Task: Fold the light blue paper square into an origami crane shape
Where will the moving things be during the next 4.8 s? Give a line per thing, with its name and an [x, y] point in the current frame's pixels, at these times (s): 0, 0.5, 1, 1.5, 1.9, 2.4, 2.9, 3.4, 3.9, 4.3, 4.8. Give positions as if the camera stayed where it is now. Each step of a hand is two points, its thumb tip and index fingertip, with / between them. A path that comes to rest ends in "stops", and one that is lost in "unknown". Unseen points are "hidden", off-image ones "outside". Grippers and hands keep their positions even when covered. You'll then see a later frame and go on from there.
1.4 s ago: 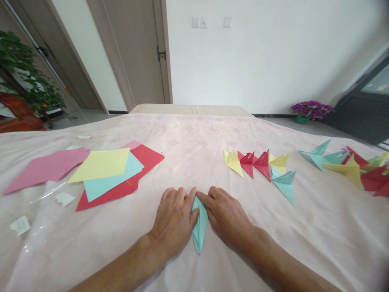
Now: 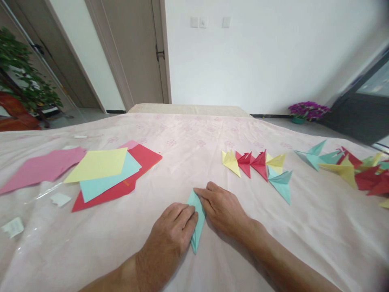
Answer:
light blue folded origami paper: [197, 217] [194, 216] [194, 216] [195, 220] [196, 221] [196, 217] [195, 223] [194, 225] [188, 235] [185, 227] [183, 219]
left hand: [192, 224]/[201, 217] [192, 236]/[201, 228] [189, 236]/[197, 236] [188, 221]/[197, 214] [189, 224]/[202, 209] [184, 232]/[201, 222] [186, 231]/[199, 228] [185, 220]/[182, 216] [181, 221]/[178, 219] [180, 227]/[177, 230] [178, 230]/[169, 207]
right hand: [204, 196]/[200, 202] [200, 200]/[197, 195] [197, 196]/[197, 193] [197, 197]/[197, 195] [197, 198]/[198, 195] [202, 197]/[198, 190] [206, 219]/[206, 211] [204, 224]/[204, 217] [200, 224]/[199, 223] [195, 223]/[197, 227] [193, 231]/[196, 235]

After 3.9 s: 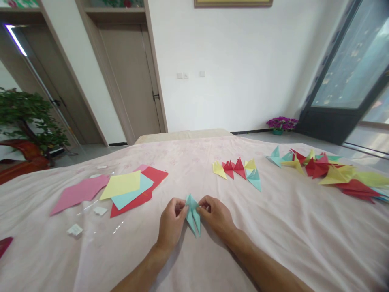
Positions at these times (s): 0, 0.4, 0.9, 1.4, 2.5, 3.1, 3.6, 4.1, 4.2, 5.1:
light blue folded origami paper: [193, 215] [191, 207] [188, 201] [192, 204] [195, 205] [196, 205] [197, 206] [197, 206] [198, 205] [194, 207]
left hand: [188, 205]/[186, 206] [188, 205]/[186, 208] [187, 204]/[180, 195] [190, 207]/[186, 210] [192, 212]/[192, 206] [192, 210]/[193, 207] [194, 212]/[194, 206] [195, 213]/[195, 204] [194, 213]/[195, 204] [190, 209]/[189, 209]

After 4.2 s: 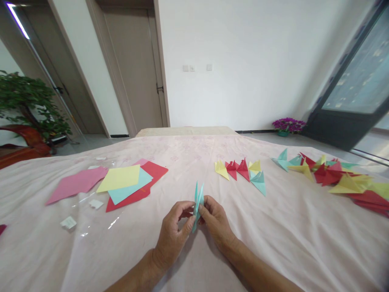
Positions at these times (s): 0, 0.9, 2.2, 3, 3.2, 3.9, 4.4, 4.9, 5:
light blue folded origami paper: [198, 208] [194, 208] [193, 211] [194, 218] [195, 220] [195, 223] [199, 228] [190, 209] [190, 209]
left hand: [195, 216]/[196, 206] [190, 211]/[189, 211] [190, 213]/[188, 215] [191, 210]/[188, 214] [192, 209]/[188, 209] [193, 212]/[197, 211] [200, 216]/[200, 219] [188, 204]/[188, 206] [190, 205]/[190, 206]
right hand: [196, 204]/[198, 210] [194, 209]/[195, 213] [195, 211]/[192, 216] [197, 207]/[197, 209] [196, 207]/[198, 213] [197, 206]/[199, 211] [198, 204]/[201, 211] [192, 217]/[197, 210] [193, 217]/[193, 210]

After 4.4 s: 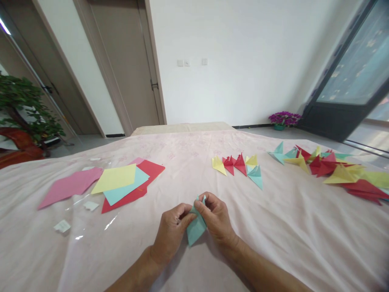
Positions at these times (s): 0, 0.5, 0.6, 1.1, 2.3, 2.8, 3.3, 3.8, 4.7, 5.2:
light blue folded origami paper: [196, 225] [186, 206] [186, 206] [188, 209] [188, 209] [192, 211] [193, 212] stops
left hand: [197, 212]/[197, 215] [185, 202]/[185, 204] [186, 203]/[187, 203] [187, 206]/[188, 205] [188, 203]/[189, 210] [193, 208]/[195, 209] [193, 210]/[197, 202] [193, 211]/[197, 204] [191, 209]/[195, 206] [191, 209]/[193, 205]
right hand: [195, 201]/[198, 208] [189, 215]/[193, 207] [190, 214]/[190, 207] [193, 207]/[189, 210] [194, 207]/[197, 206] [194, 204]/[196, 207] [195, 201]/[195, 210] [194, 201]/[196, 207] [195, 200]/[196, 208] [196, 200]/[196, 204]

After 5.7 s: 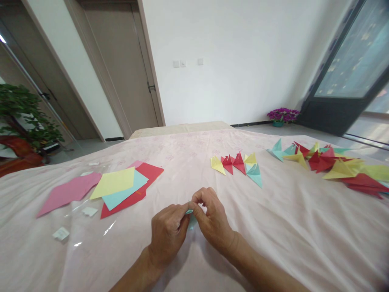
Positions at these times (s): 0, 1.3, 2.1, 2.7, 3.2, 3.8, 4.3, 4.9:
light blue folded origami paper: [191, 217] [195, 227] [188, 208] [188, 210] [188, 206] [186, 206] [191, 215] [192, 214]
left hand: [188, 211]/[193, 208] [198, 209]/[198, 216] [187, 202]/[189, 203] [183, 199]/[187, 202] [186, 202]/[184, 191] [184, 203]/[178, 190] [189, 216]/[199, 203] [197, 237]/[204, 212]
right hand: [192, 202]/[194, 209] [190, 198]/[192, 204] [193, 200]/[196, 209] [190, 206]/[189, 209] [191, 204]/[191, 203] [190, 211]/[193, 191] [194, 212]/[195, 191] [200, 207]/[191, 198]

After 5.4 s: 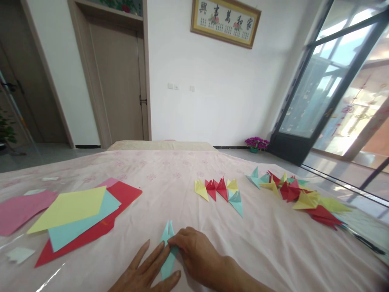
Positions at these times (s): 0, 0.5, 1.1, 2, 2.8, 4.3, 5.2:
light blue folded origami paper: [168, 251] [165, 252] [165, 251] [166, 251] [166, 251] [167, 252] [156, 260]
left hand: [160, 291]/[177, 277] [156, 260]/[166, 250] [155, 254]/[163, 254] [159, 240]/[154, 248] [162, 238]/[166, 234] [157, 249]/[166, 241] [158, 243]/[166, 245]
right hand: [181, 251]/[168, 250] [177, 247]/[167, 238] [173, 254]/[166, 256] [173, 239]/[176, 248] [172, 241]/[170, 242] [176, 241]/[176, 240] [194, 238]/[182, 233]

